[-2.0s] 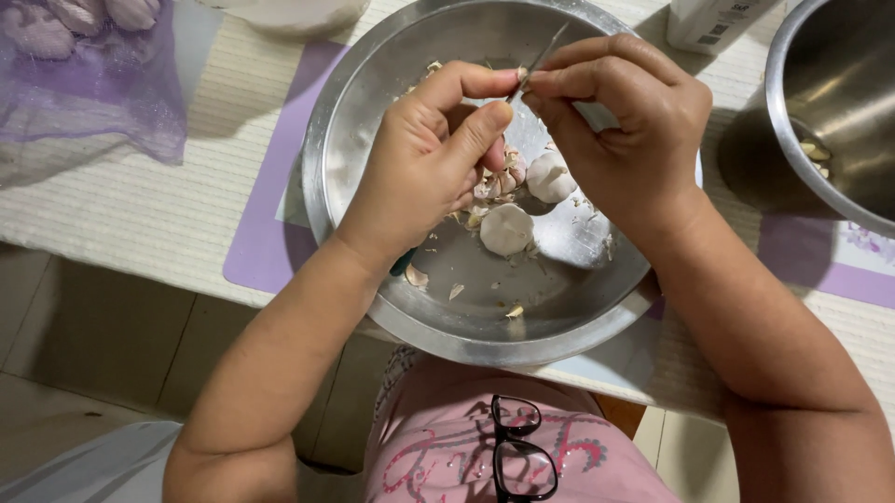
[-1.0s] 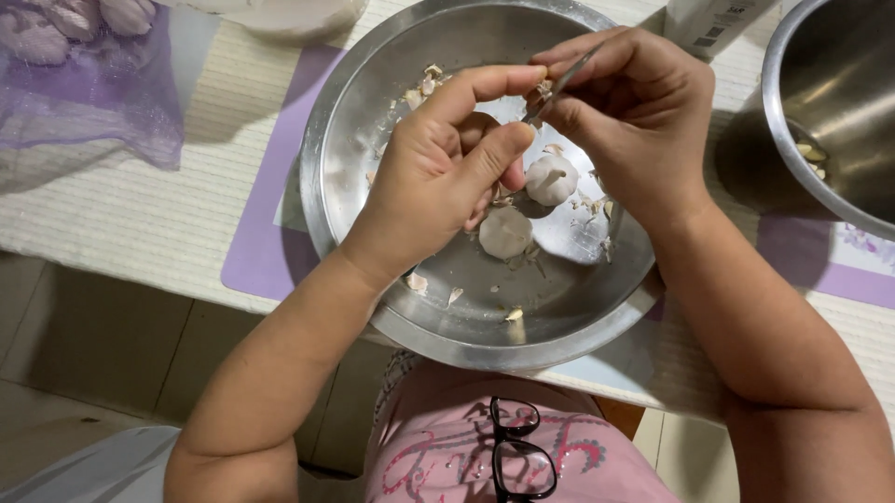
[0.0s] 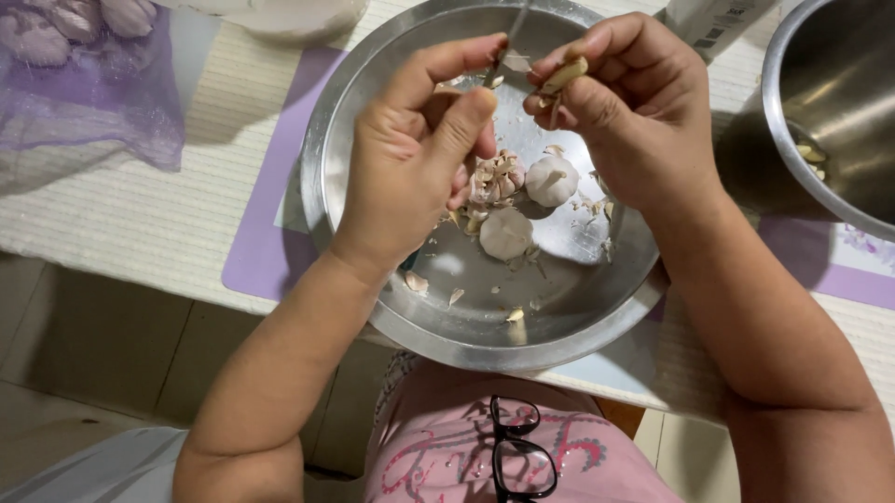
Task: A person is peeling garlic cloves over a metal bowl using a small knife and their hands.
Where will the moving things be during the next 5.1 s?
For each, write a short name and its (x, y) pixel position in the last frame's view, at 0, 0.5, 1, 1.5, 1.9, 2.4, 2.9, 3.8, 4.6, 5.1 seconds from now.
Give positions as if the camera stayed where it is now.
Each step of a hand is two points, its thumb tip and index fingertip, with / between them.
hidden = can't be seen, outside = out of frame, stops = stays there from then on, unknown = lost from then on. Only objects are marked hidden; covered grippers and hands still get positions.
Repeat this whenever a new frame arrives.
small green-handled knife: (488, 82) (520, 115) (517, 113) (518, 98) (491, 80) (508, 115) (511, 112) (510, 101) (461, 97) (514, 104)
garlic clove: (564, 75) (549, 85) (549, 91) (566, 67) (568, 58) (544, 89) (539, 91) (533, 83) (552, 73) (547, 82)
left hand: (489, 99)/(495, 45) (530, 131)/(540, 75) (528, 125)/(543, 78) (512, 111)/(533, 61) (491, 100)/(498, 43) (520, 129)/(535, 74) (518, 125)/(532, 81) (508, 113)/(521, 71) (475, 94)/(494, 40) (516, 118)/(529, 65)
right hand: (575, 89)/(577, 55) (546, 93)/(568, 81) (542, 95)/(575, 85) (573, 76)/(571, 56) (579, 69)/(570, 42) (552, 94)/(551, 69) (552, 94)/(553, 84) (533, 99)/(544, 69) (560, 85)/(563, 65) (541, 101)/(559, 74)

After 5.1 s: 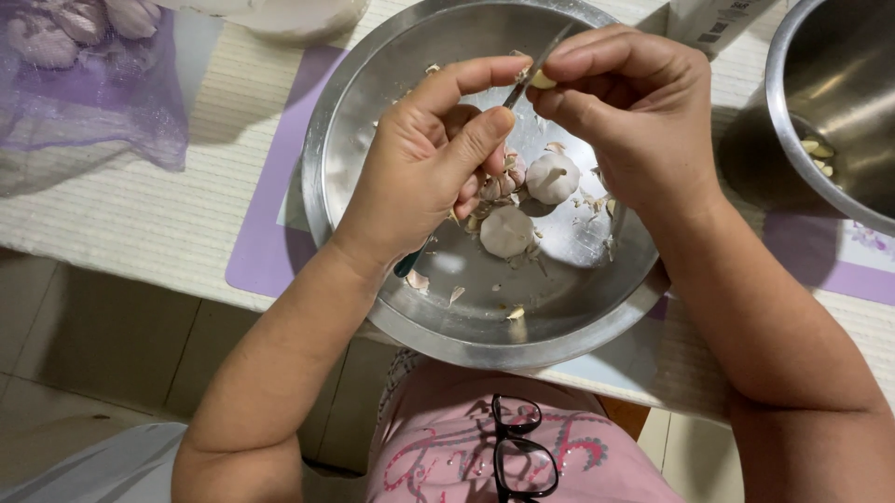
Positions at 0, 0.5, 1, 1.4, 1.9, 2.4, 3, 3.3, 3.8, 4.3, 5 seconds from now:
small green-handled knife: (509, 102) (510, 103) (518, 110) (517, 110) (459, 77) (441, 67) (459, 73) (489, 94) (499, 102) stops
slim garlic clove: (492, 79) (492, 79) (492, 79) (492, 79) (492, 79) (492, 79) (493, 78) (505, 60) (518, 61) (518, 67) (530, 71)
left hand: (510, 115)/(524, 63) (506, 116)/(524, 71) (513, 122)/(531, 76) (512, 125)/(531, 74) (466, 84)/(473, 29) (449, 65)/(444, 37) (465, 86)/(470, 46) (490, 108)/(501, 57) (499, 117)/(512, 61) (498, 113)/(511, 71) (494, 113)/(516, 64)
right hand: (537, 99)/(554, 72) (539, 98)/(564, 71) (557, 83)/(567, 65) (558, 91)/(562, 68) (775, 100)/(744, 36) (536, 79)/(520, 76) (504, 85)/(492, 65) (518, 86)/(527, 61) (514, 71)/(546, 73) (516, 71)/(540, 87) (539, 91)/(542, 60)

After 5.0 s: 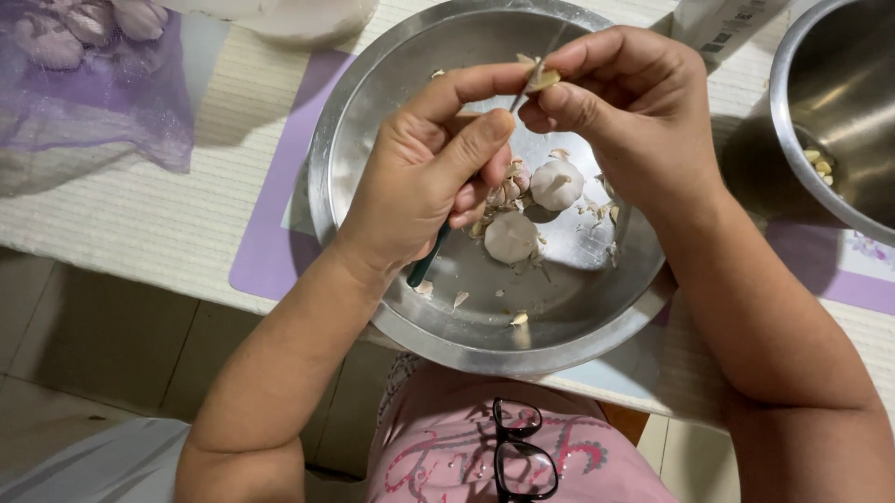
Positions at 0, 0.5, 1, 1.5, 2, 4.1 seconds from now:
small green-handled knife: (513, 109) (493, 94) (497, 92) (509, 146) (427, 196) (432, 165)
slim garlic clove: (543, 80) (570, 58) hidden hidden hidden hidden
whole white garlic bulb: (557, 184) (557, 184) (557, 184) (557, 184) (556, 118) hidden
opened pinkish garlic bulb: (510, 183) (510, 183) (510, 183) (508, 171) (482, 110) hidden
left hand: (505, 120)/(528, 71) (496, 108)/(496, 66) (502, 104)/(495, 42) (524, 185)/(517, 140) (500, 120)/(485, 101) (399, 172)/(375, 175)
right hand: (549, 98)/(553, 67) (582, 67)/(573, 37) unknown

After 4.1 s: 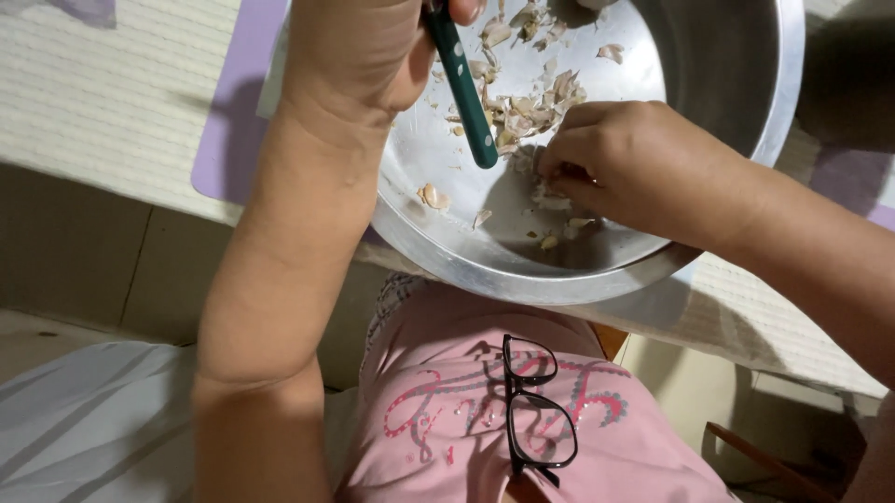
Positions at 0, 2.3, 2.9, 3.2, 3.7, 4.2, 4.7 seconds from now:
small green-handled knife: (449, 49) (440, 45) (437, 43) (441, 103) (427, 125) outside outside
whole white garlic bulb: (555, 148) (555, 148) (555, 148) (555, 148) (586, 20) (586, 73) (586, 73)
pile of garlic skins: (529, 109) (529, 109) (459, 187) (479, 177) (479, 181) (504, 203) (504, 203)
left hand: (405, 56)/(376, 56) outside outside outside (600, 42)/outside outside outside
right hand: (559, 186)/(546, 176) (438, 2)/outside (434, 155)/(417, 176) (635, 105)/(647, 121) (551, 149)/(509, 112) outside outside

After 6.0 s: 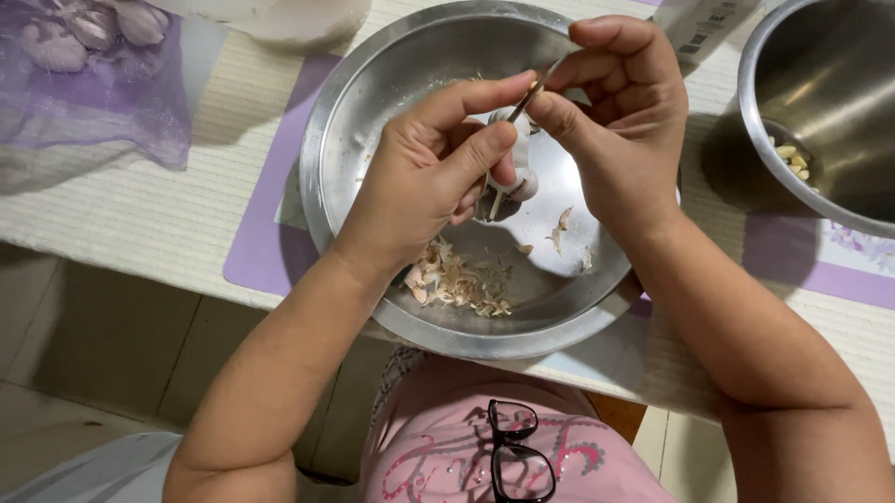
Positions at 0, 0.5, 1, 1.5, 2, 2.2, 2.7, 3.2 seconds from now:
small green-handled knife: (512, 116) (500, 125) (500, 134) (497, 134) (498, 130) (496, 130) (497, 124) (491, 117)
small garlic clove: (536, 85) (523, 103) (521, 103) (521, 104) (519, 109) (519, 109) (516, 105) (514, 96)
left hand: (512, 134)/(528, 81) (499, 141)/(513, 94) (496, 148)/(511, 97) (493, 148)/(512, 99) (493, 146)/(511, 100) (492, 146)/(510, 103) (490, 138)/(506, 100) (481, 129)/(499, 93)
right hand: (531, 103)/(582, 41) (520, 108)/(582, 53) (518, 112)/(575, 63) (517, 114)/(575, 65) (513, 119)/(573, 71) (515, 117)/(570, 71) (509, 118)/(562, 76) (513, 114)/(529, 76)

